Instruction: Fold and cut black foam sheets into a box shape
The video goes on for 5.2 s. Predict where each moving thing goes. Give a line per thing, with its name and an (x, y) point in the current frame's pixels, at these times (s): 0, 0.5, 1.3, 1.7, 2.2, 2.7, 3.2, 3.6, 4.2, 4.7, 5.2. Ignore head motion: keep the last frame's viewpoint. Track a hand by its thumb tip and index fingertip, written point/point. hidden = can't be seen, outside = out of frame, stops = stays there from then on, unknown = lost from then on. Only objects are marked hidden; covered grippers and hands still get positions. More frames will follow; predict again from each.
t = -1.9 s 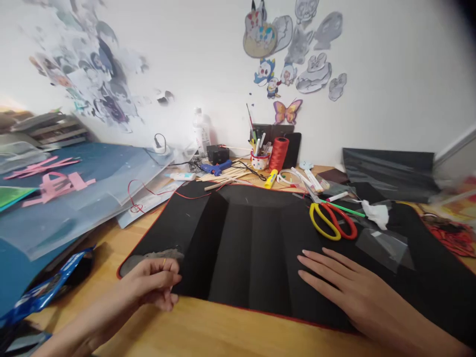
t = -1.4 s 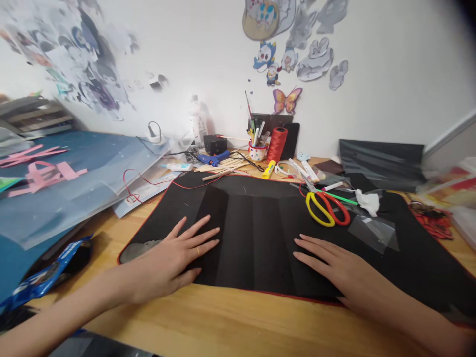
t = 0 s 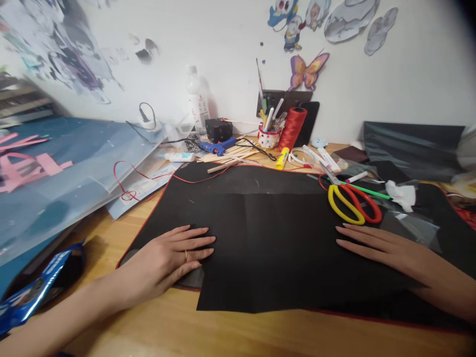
black foam sheet: (286, 248) (292, 250) (287, 227) (273, 226) (272, 231) (268, 232) (267, 232) (260, 226) (260, 225) (263, 226) (274, 228)
left hand: (196, 265)/(219, 254) (207, 320)/(237, 279) (229, 216)/(214, 238) (224, 212)/(218, 211) (233, 257)/(237, 234) (222, 267)/(234, 249) (220, 258)/(231, 246) (214, 251)/(223, 238) (229, 254)/(231, 232) (235, 254)/(243, 227) (253, 258)/(248, 231)
right hand: (391, 260)/(341, 246) (376, 276)/(346, 246) (350, 226)/(355, 191) (265, 246)/(251, 220) (266, 248)/(252, 218) (273, 261)/(255, 227) (276, 263)/(257, 230) (256, 224)/(248, 215) (242, 212)/(251, 189) (255, 212)/(260, 187) (257, 217)/(266, 186)

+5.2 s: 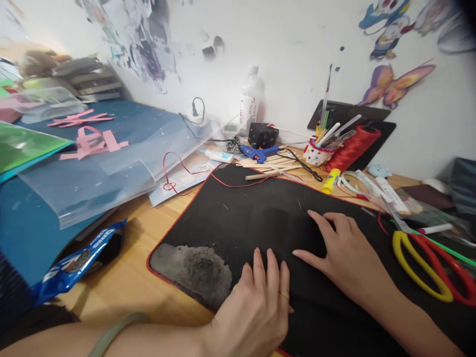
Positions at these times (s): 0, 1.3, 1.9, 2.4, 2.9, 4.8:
black foam sheet: (321, 270) (324, 251) (460, 231) hidden hidden hidden
left hand: (293, 302)/(287, 263) (243, 261)/(240, 212) unknown
right hand: (297, 247)/(312, 212) (361, 285)/(362, 265) (419, 254)/(423, 216) unknown

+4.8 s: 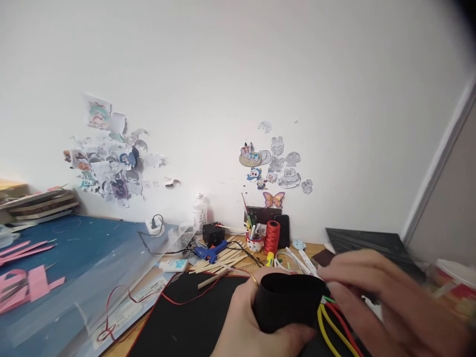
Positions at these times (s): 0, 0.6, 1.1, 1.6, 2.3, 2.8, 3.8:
black foam sheet: (289, 309) (294, 328) (304, 331) (295, 309) (288, 320) (265, 269) (309, 298)
left hand: (313, 340)/(298, 286) outside/(301, 289) outside/(331, 315) outside/(326, 311) (308, 321)/(306, 276) (295, 305)/(284, 244) (283, 279)/(282, 266)
right hand: (333, 288)/(319, 281) (296, 283)/(319, 319) (297, 287)/(322, 316) (295, 274)/(314, 296) (307, 324)/(315, 257) (288, 284)/(286, 246) (318, 266)/(330, 238)

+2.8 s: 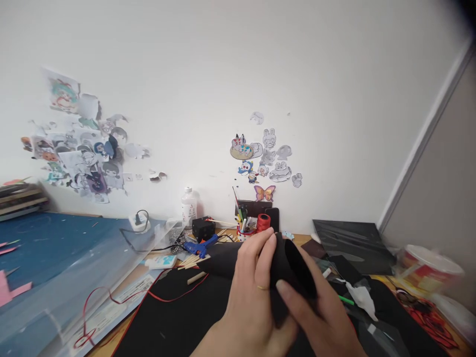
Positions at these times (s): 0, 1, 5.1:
black foam sheet: (257, 264) (299, 289) (304, 283)
left hand: (287, 298)/(278, 238) (274, 272)/(272, 258) (290, 298)/(295, 277)
right hand: (280, 278)/(278, 239) (309, 258)/(320, 230) (291, 296)/(293, 267)

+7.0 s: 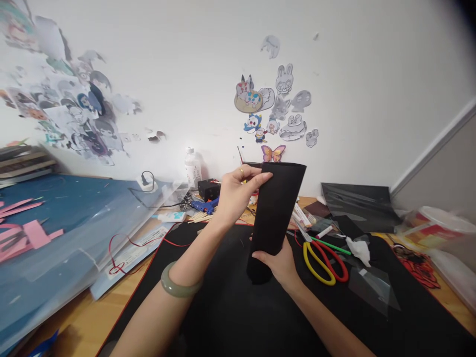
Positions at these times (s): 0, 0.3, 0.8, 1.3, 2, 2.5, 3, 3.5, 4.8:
black foam sheet: (272, 220) (261, 216) (267, 196) (263, 205) (275, 213) (289, 230) (294, 229) (276, 206) (298, 233)
left hand: (270, 174)/(266, 179) (251, 163)/(250, 168) (275, 191)/(274, 193) (267, 191)/(270, 198) (289, 198)/(284, 188) (316, 238)/(309, 219) (307, 227)/(305, 210) (281, 201)/(274, 187) (276, 241)/(271, 214)
right hand: (253, 252)/(264, 225) (251, 249)/(257, 233) (258, 211)/(258, 201) (255, 216)/(253, 213) (257, 252)/(259, 235) (261, 272)/(262, 237) (322, 226)/(343, 182) (292, 188)/(286, 179) (366, 258)/(420, 230)

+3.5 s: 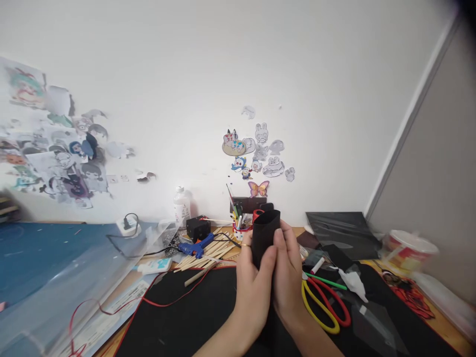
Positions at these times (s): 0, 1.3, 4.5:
black foam sheet: (266, 248) (290, 274) (297, 303)
left hand: (270, 244)/(263, 228) (270, 285)/(263, 256) (297, 267)/(290, 272)
right hand: (278, 230)/(272, 220) (343, 301)/(374, 269) (317, 298)/(312, 265)

